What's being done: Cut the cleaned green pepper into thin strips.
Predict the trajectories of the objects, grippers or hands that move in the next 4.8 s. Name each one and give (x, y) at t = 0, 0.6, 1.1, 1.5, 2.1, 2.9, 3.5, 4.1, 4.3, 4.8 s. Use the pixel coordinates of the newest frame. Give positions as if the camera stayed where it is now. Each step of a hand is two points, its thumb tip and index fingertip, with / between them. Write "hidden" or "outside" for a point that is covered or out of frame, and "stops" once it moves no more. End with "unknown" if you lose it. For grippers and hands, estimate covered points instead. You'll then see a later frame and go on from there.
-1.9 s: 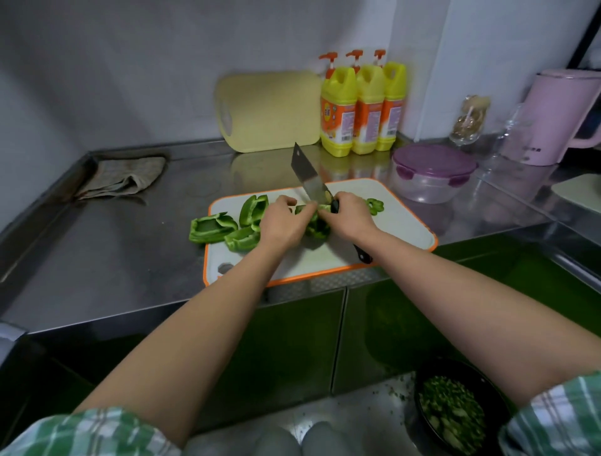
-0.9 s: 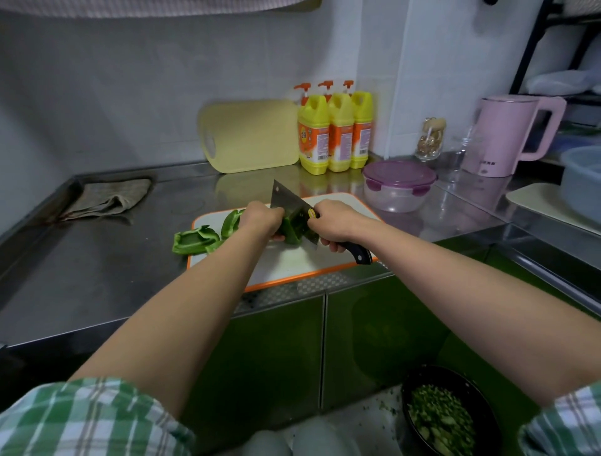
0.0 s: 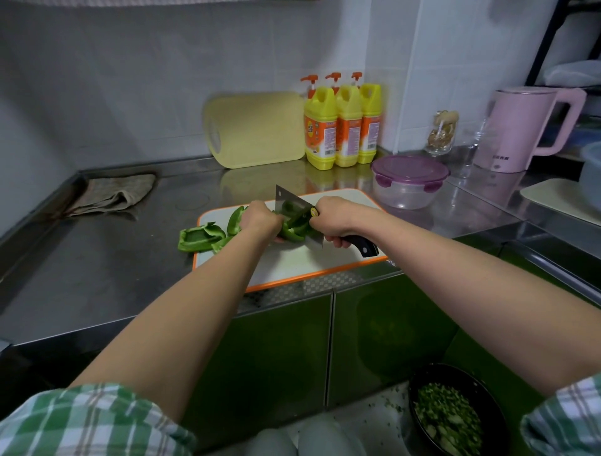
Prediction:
cleaver with black handle: (310, 217) (311, 219) (306, 217) (327, 182) (374, 199) (317, 218) (287, 223) (290, 223) (318, 214) (354, 216)
large green pepper section: (292, 228) (296, 232) (293, 232) (279, 216) (335, 227) (263, 206) (242, 213) (254, 215) (272, 215) (313, 215)
small green pepper end piece: (355, 212) (355, 212) (355, 212) (354, 213) (354, 213) (297, 227) (277, 228) (265, 236) (265, 234) (264, 228)
left hand: (279, 219)/(276, 223) (275, 226)/(274, 225) (274, 229)/(280, 229) (269, 214)/(261, 212) (335, 216)/(328, 220) (253, 203)/(246, 207) (230, 210)/(231, 217) (243, 207)/(242, 214) (266, 205)/(264, 214) (311, 216)/(293, 207)
right hand: (322, 219)/(324, 233) (323, 223)/(325, 237) (316, 227)/(320, 239) (334, 187)/(333, 196) (377, 204)/(380, 217) (327, 232)/(325, 244) (290, 241)/(290, 250) (296, 229)/(294, 244) (321, 213)/(321, 229) (358, 215)/(358, 230)

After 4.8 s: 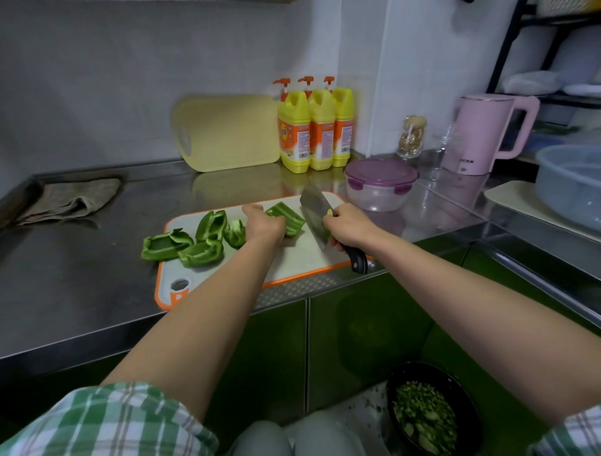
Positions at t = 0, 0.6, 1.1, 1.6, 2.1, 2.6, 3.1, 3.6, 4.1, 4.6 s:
cleaver with black handle: (325, 220) (317, 221) (325, 225) (320, 223) (322, 215) (318, 216) (320, 222) (315, 211) (317, 220) (312, 217)
large green pepper section: (285, 219) (292, 230) (295, 228) (294, 232) stops
left hand: (283, 220)/(265, 211) (290, 249)/(286, 236) (287, 238)/(279, 221) (304, 249)/(284, 223) (304, 238)/(286, 212) (309, 246)/(282, 219) (306, 248)/(282, 219) (305, 245)/(283, 216) (305, 246)/(282, 218) (291, 249)/(289, 240)
right hand: (329, 219)/(329, 234) (321, 226)/(321, 238) (331, 228)/(332, 239) (326, 226)/(327, 236) (333, 220)/(330, 223) (329, 219)/(330, 223) (335, 226)/(331, 229) (323, 221)/(325, 227) (329, 227)/(328, 231) (321, 228)/(323, 223)

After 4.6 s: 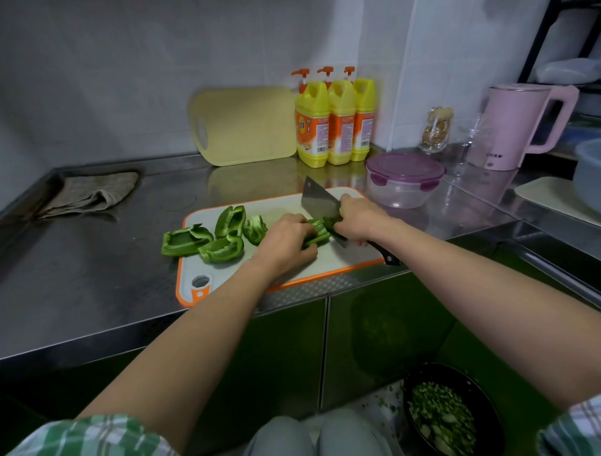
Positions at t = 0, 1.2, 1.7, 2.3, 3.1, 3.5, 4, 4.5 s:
left hand: (313, 246)/(309, 237) (315, 234)/(321, 228) (310, 236)/(312, 234) (308, 237)/(315, 233) stops
right hand: (344, 225)/(346, 220) (356, 221)/(348, 216) (340, 218)/(337, 217) (352, 225)/(346, 222) (348, 217)/(347, 220) (348, 228)/(348, 232) (339, 205)/(338, 201) (350, 226)/(348, 227)

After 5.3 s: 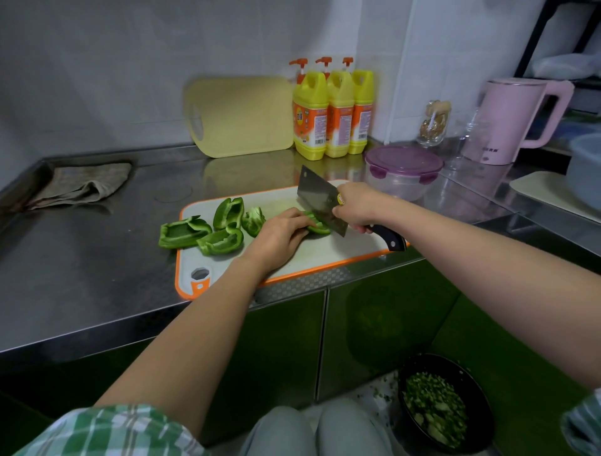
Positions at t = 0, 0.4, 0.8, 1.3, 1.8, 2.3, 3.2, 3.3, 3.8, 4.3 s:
right hand: (346, 211)/(344, 210) (347, 223)/(347, 227) (334, 216)/(335, 220) (350, 216)/(346, 216) (351, 223)/(348, 220) (338, 220)/(337, 220) (347, 216)/(346, 220) (347, 217)/(346, 221) (350, 223)/(352, 231) (333, 213)/(334, 212)

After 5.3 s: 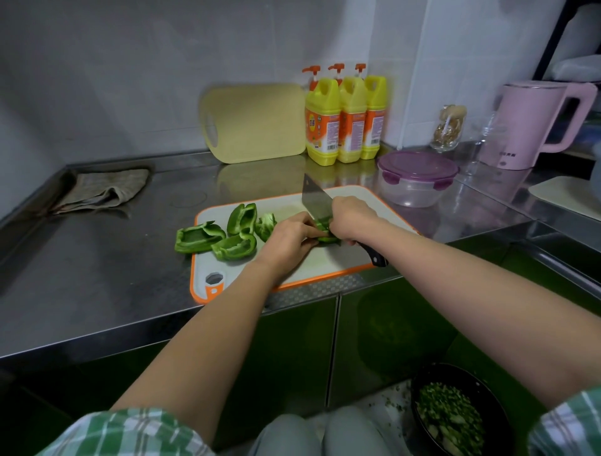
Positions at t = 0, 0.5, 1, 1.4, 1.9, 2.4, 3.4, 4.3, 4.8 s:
cleaver with black handle: (331, 212) (338, 213) (346, 200) (342, 212) (353, 198) (347, 212) (344, 203) (347, 214) (341, 219)
right hand: (340, 224)/(337, 224) (357, 228)/(357, 232) (349, 203)/(352, 201) (355, 224)/(354, 225) (357, 203)/(361, 200) (363, 228)/(363, 224) (346, 211)/(349, 211) (361, 224)/(364, 229) (358, 238)/(356, 237)

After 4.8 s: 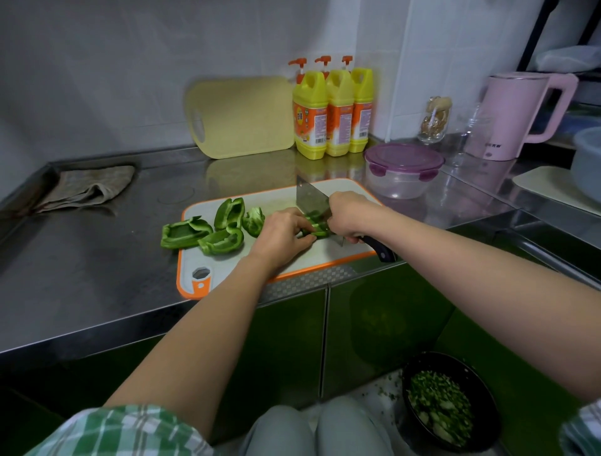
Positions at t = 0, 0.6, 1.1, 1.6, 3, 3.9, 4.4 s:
cleaver with black handle: (328, 212) (318, 200) (322, 199) (320, 199) (327, 196) (321, 201) (321, 195)
large green pepper section: (316, 226) (309, 222) (313, 218) (316, 213) (319, 227) (316, 229) (313, 229)
left hand: (314, 236)/(313, 231) (310, 233)/(307, 227) (309, 231)/(305, 233) (316, 225)/(315, 225) (309, 220)/(304, 225) (304, 223)/(301, 231) (302, 220)/(299, 229)
right hand: (345, 229)/(342, 229) (331, 214)/(329, 216) (329, 205)/(331, 203) (334, 208)/(333, 201) (340, 206)/(344, 206) (337, 211)/(337, 212) (328, 202)/(333, 203)

